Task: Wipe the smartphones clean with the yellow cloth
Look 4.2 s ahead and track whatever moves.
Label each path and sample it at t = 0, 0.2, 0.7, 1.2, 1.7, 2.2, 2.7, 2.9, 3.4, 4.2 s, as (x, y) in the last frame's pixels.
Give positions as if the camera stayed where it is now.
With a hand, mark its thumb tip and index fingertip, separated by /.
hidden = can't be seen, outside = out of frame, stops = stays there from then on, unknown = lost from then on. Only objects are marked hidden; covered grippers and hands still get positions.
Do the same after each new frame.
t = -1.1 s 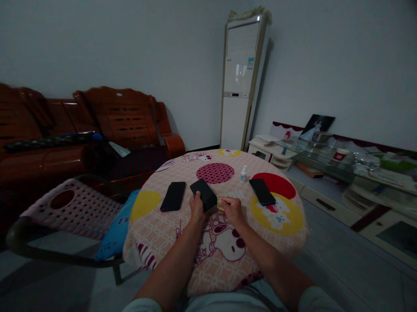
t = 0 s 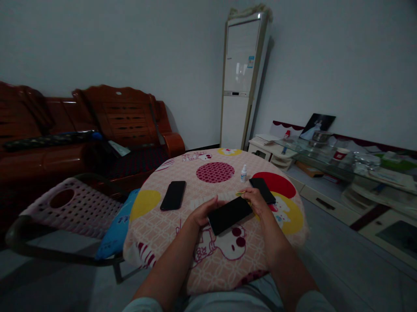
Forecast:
teal-backed smartphone: (230, 215) (226, 224) (221, 213) (226, 210) (220, 190) (224, 195) (225, 195) (226, 197) stops
small yellow cloth: (240, 193) (234, 198) (242, 203) (241, 198) (242, 187) (237, 189) (238, 191) (240, 193) stops
left hand: (219, 198)/(230, 207) (230, 217)/(233, 218) (225, 204)/(225, 206) (225, 197)/(234, 201) (225, 198)/(224, 187) (227, 202)/(230, 186) (226, 203)/(230, 186) (226, 203)/(231, 186) (226, 203)/(233, 187) (226, 204)/(233, 189)
right hand: (241, 197)/(238, 194) (235, 199)/(232, 197) (235, 193)/(233, 193) (238, 189)/(236, 187) (241, 187)/(238, 184) (239, 191)/(232, 187) (240, 192)/(232, 189) (239, 193)/(233, 191) (240, 193)/(235, 194) (239, 194)/(234, 195)

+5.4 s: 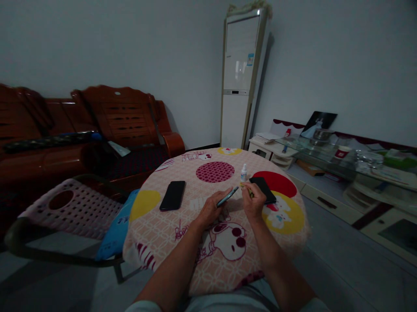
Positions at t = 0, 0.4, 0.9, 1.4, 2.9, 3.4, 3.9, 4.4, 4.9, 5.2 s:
teal-backed smartphone: (227, 197) (227, 197) (227, 198) (228, 197) (225, 199) (213, 193) (207, 194) (213, 197) stops
small yellow cloth: (247, 189) (245, 191) (245, 192) (245, 192) (241, 198) (251, 192) (238, 198) (228, 202) (228, 205) (229, 209)
left hand: (225, 203)/(232, 189) (226, 203)/(233, 189) (226, 203)/(234, 189) (225, 204)/(234, 190) (226, 204)/(234, 191) (219, 192)/(220, 188) (202, 186)/(212, 188) (212, 189)/(219, 196) stops
right hand: (245, 189)/(240, 186) (242, 190)/(238, 189) (241, 191)/(239, 191) (242, 191)/(238, 190) (236, 195)/(232, 195) (245, 190)/(244, 188) (233, 197)/(231, 198) (225, 199)/(223, 198) (226, 197)/(226, 197) (226, 198)/(226, 200)

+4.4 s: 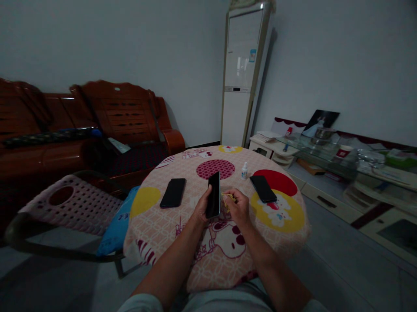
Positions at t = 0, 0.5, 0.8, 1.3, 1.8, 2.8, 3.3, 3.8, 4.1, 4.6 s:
small yellow cloth: (228, 200) (229, 203) (230, 208) (232, 209) (232, 209) (230, 211) (230, 211) (230, 211) (233, 209) (227, 206)

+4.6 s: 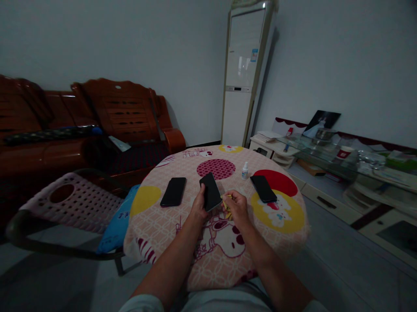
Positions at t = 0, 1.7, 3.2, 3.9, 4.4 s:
left hand: (205, 184)/(215, 190) (215, 185)/(216, 183) (220, 188)/(216, 181) stops

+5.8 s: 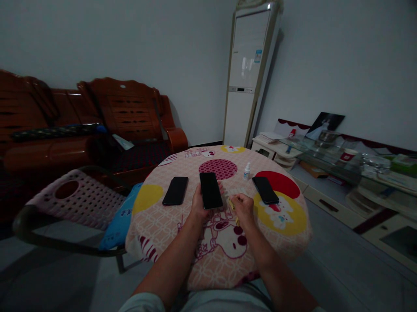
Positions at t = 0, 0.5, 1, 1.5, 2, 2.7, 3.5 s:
teal-backed smartphone: (210, 191) (215, 191) (216, 195) (218, 199) (221, 205) stops
small yellow cloth: (233, 208) (232, 212) (223, 204) (234, 192) (221, 193) (224, 192) (235, 189)
right hand: (231, 196)/(231, 202) (225, 200)/(227, 207) (217, 203)/(216, 206) (234, 193)/(234, 187) (224, 196)/(218, 194) (228, 196)/(221, 191) (239, 193)/(231, 186)

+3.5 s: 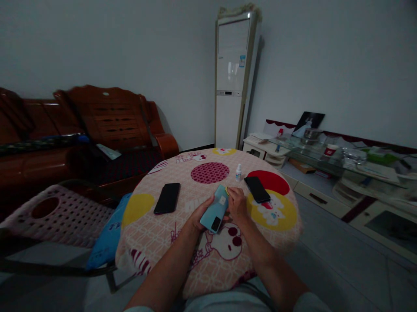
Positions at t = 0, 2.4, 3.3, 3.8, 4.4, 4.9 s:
teal-backed smartphone: (216, 209) hidden (208, 201) (207, 202) (210, 203) (215, 214)
small yellow cloth: (227, 192) (199, 211) (213, 201) (210, 205) (203, 212) (221, 193)
right hand: (231, 195)/(223, 189) (204, 216)/(195, 219) (219, 204)/(208, 203) (215, 209)/(205, 209) (208, 213)/(199, 215) (224, 195)/(217, 193)

